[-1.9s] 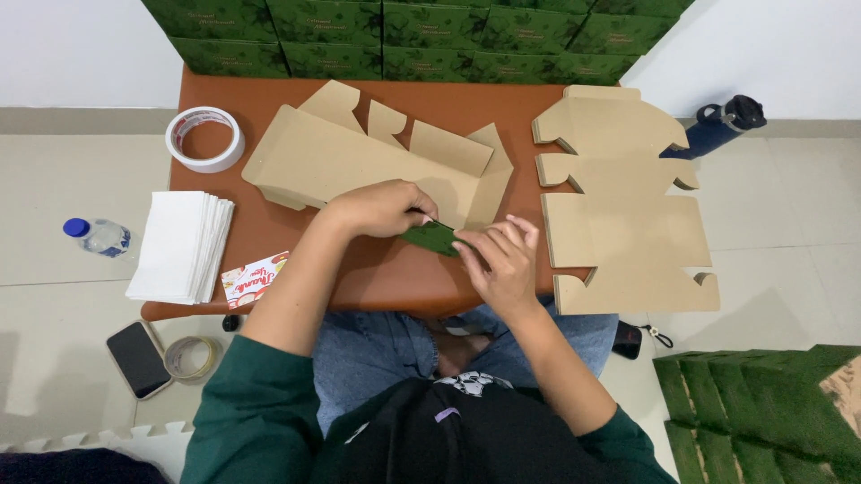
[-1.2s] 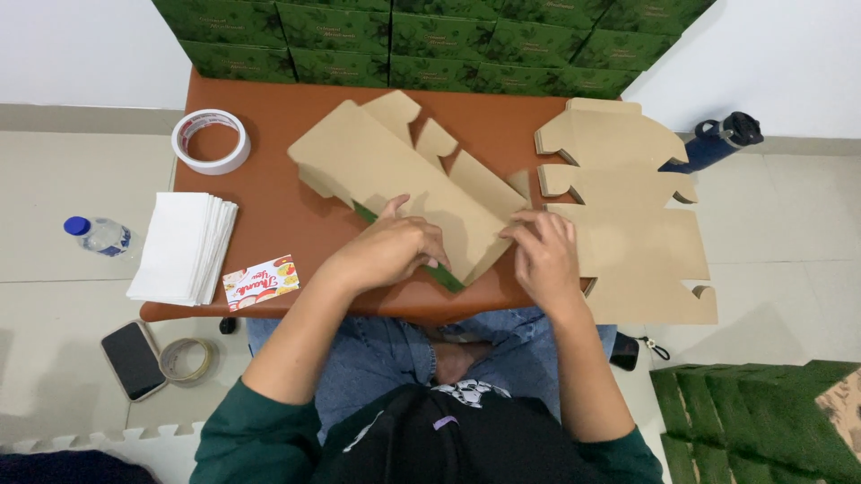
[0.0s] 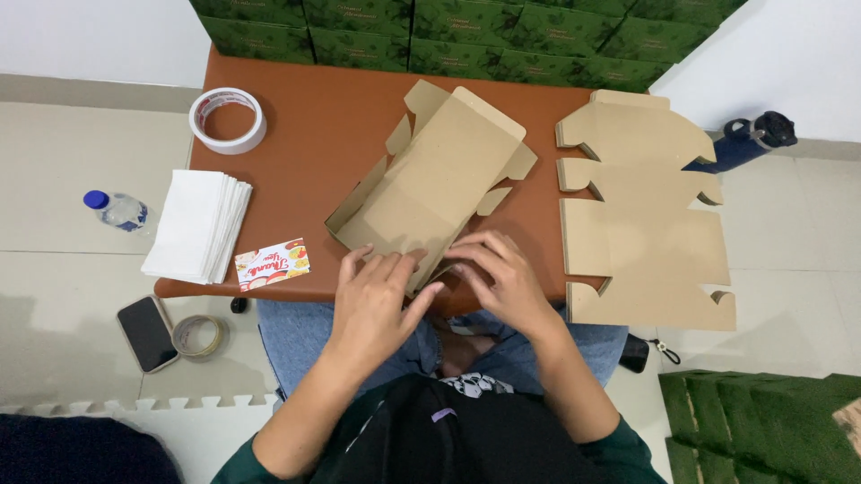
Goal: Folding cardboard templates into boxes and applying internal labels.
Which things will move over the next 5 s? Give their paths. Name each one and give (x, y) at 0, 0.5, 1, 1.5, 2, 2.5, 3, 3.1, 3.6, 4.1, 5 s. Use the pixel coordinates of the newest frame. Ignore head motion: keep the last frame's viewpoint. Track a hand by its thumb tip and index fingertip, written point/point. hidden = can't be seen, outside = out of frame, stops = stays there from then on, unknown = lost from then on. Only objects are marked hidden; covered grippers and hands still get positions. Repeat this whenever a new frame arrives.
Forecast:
green and kraft floral cardboard box: (430, 186) (426, 186) (428, 185) (429, 185) (430, 185) (429, 179) (429, 179) (429, 178) (430, 171) (428, 168) (416, 171)
left hand: (438, 287)/(423, 260) (413, 276)/(406, 273) (411, 263)/(406, 268) (421, 258)/(414, 259) (417, 253)/(417, 253) (420, 252)/(416, 254) (419, 252)/(417, 245) (418, 252)/(418, 246) (422, 254)/(423, 248) (430, 259)/(422, 254) (412, 252)/(420, 240)
right hand: (457, 265)/(445, 257) (440, 247)/(437, 250) (442, 242)/(443, 250) (445, 242)/(434, 247) (523, 217)/(497, 194) (495, 223)/(480, 224) (483, 224)/(472, 227) (488, 227)/(480, 231) (454, 237)/(448, 244) (439, 241)/(431, 246) (437, 263)/(434, 255)

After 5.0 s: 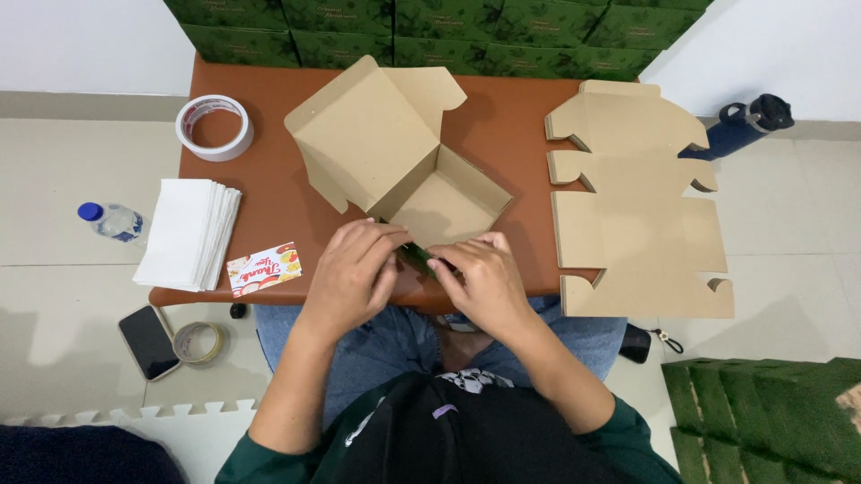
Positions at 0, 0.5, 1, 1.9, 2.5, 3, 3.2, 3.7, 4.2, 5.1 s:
green and kraft floral cardboard box: (406, 172) (405, 174) (404, 173) (418, 180) (452, 155) stops
Thank You card: (264, 269) (264, 269) (264, 269) (264, 269) (264, 269) (263, 270) (283, 271) (294, 277) (351, 257) (466, 182)
left hand: (404, 252)/(411, 241) (371, 230)/(378, 235) (390, 235)/(400, 243) (422, 280)/(407, 246) (396, 261)/(387, 231) (267, 310)/(266, 286) (271, 305)/(281, 286) (268, 296)/(256, 273) (330, 269)/(306, 239) (441, 183)/(443, 166)
right hand: (430, 263)/(427, 255) (437, 259)/(432, 257) (433, 263)/(431, 263) (482, 261)/(472, 259) (446, 255)/(446, 221) (290, 303)/(277, 270) (303, 300)/(297, 272) (316, 286)/(308, 282) (391, 261)/(391, 223) (494, 187)/(488, 182)

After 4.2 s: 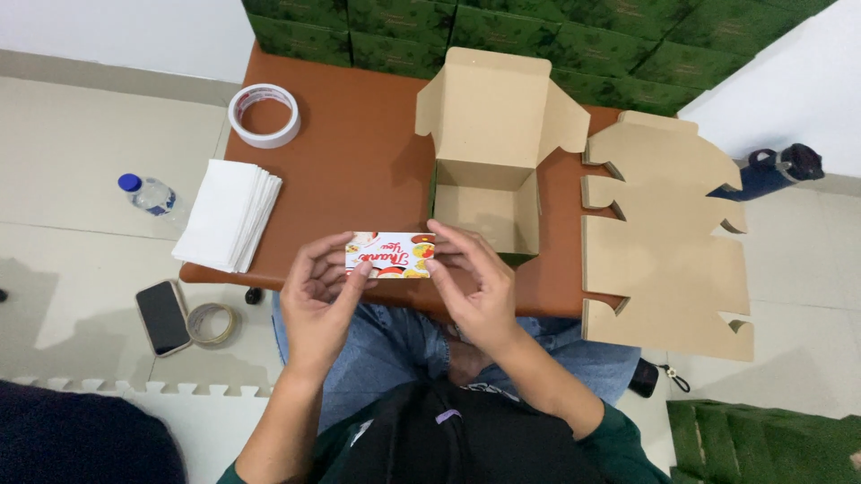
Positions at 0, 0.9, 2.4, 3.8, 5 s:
green and kraft floral cardboard box: (490, 168) (490, 168) (492, 166) (502, 202) (497, 200)
Thank You card: (390, 254) (507, 195) (487, 199) hidden hidden
left hand: (367, 264)/(348, 232) (482, 193)/(486, 177) (423, 93)/(412, 72) (450, 237)/(463, 187) (450, 234)/(450, 225)
right hand: (429, 263)/(435, 226) (533, 203)/(529, 197) (598, 119)/(598, 107) (537, 248)/(557, 195) (542, 243)/(532, 236)

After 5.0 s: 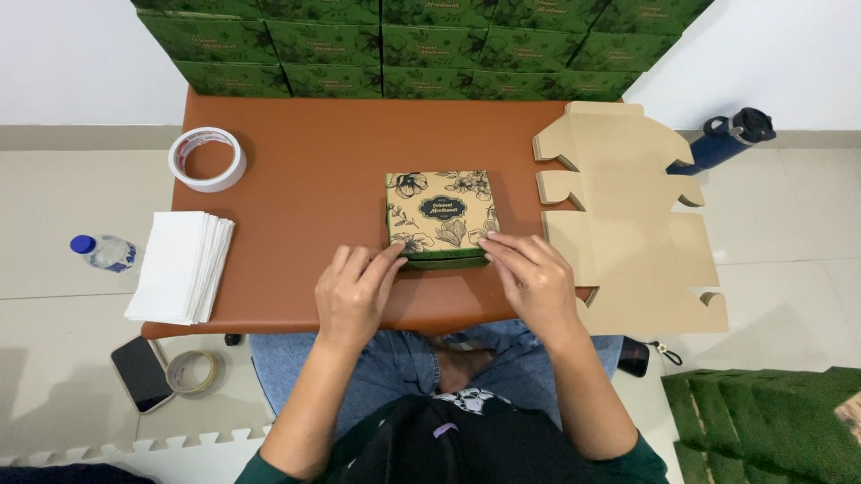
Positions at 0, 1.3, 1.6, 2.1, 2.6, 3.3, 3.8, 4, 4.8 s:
green and kraft floral cardboard box: (441, 218) (442, 219) (442, 220) (442, 220) (556, 124) outside outside outside hidden
left hand: (400, 258)/(398, 249) (390, 258)/(396, 259) (392, 260)/(400, 262) (395, 273)/(380, 239) (482, 185)/(480, 144) outside outside outside (595, 329)/(601, 269)
right hand: (492, 253)/(480, 249) (494, 258)/(488, 241) (494, 262)/(484, 248) (481, 276)/(510, 229) (579, 215)/(641, 156) outside outside outside (587, 293)/(613, 257)

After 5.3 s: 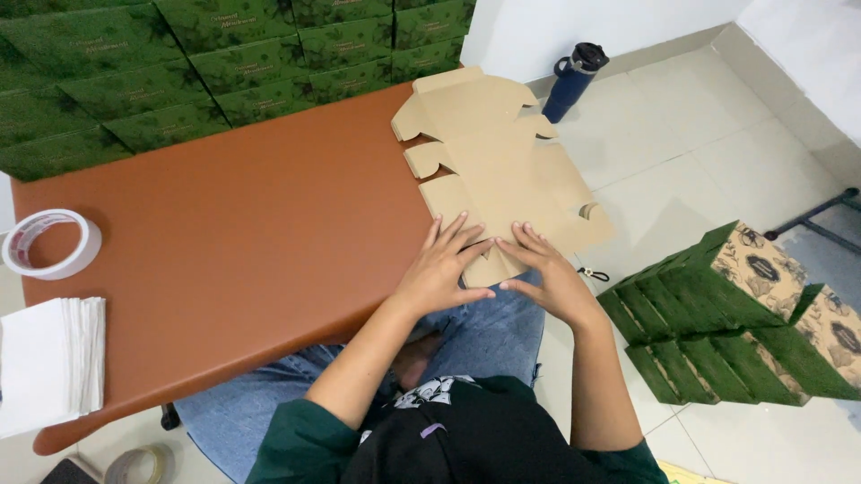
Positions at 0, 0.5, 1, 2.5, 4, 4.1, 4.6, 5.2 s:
green and kraft cardboard box template: (500, 175) (502, 184) (498, 182) (219, 252) (214, 252) (218, 259) (206, 244) (236, 237)
left hand: (490, 302)/(492, 246) (491, 296)/(489, 248) (495, 284)/(491, 240) (222, 329)/(205, 344) (252, 365)/(218, 315) (216, 388)/(224, 328) (192, 320)/(190, 326) (198, 272)/(165, 275)
right hand: (496, 288)/(493, 241) (501, 286)/(497, 244) (508, 256)/(497, 245) (310, 292)/(303, 271) (353, 321)/(325, 280) (364, 310)/(333, 287) (356, 252)/(352, 240) (328, 218)/(330, 162)

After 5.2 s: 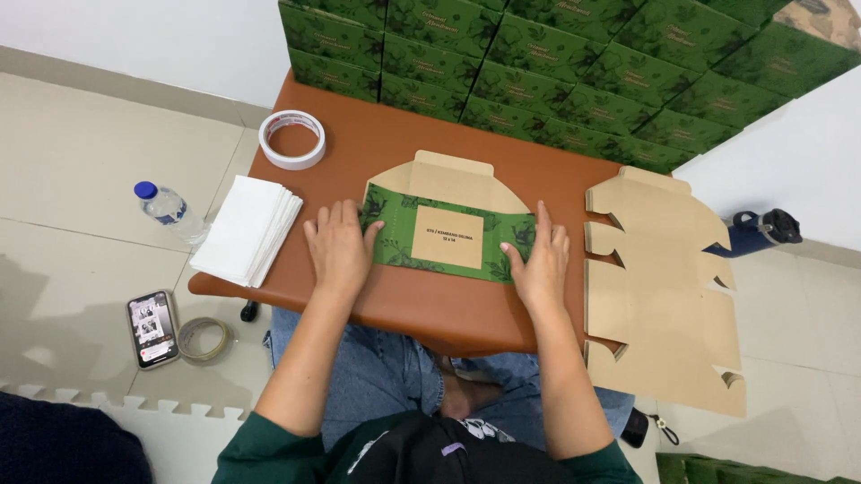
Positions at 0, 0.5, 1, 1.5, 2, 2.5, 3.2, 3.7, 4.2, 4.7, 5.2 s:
green and kraft cardboard box template: (449, 226) (451, 225) (449, 225) (465, 233) (458, 262) (490, 260) (497, 243) (489, 246) (490, 247) (492, 251) (454, 248)
left hand: (380, 227)/(358, 214) (368, 226)/(372, 208) (370, 222)/(370, 199) (432, 285)/(417, 264) (403, 270)/(371, 259) (403, 265)/(368, 236) (516, 258)/(495, 188) (497, 255)/(477, 214) (496, 244)/(470, 197) (512, 288)/(505, 229) (370, 258)/(346, 203)
right hand: (506, 246)/(541, 203) (385, 233)/(397, 196) (406, 267)/(429, 216) (517, 248)/(500, 228) (455, 285)/(466, 234) (570, 254)/(538, 219) (515, 275)/(526, 242) (531, 286)/(510, 251) (530, 284)/(518, 251) (530, 287)/(522, 249) (529, 291)/(509, 256)

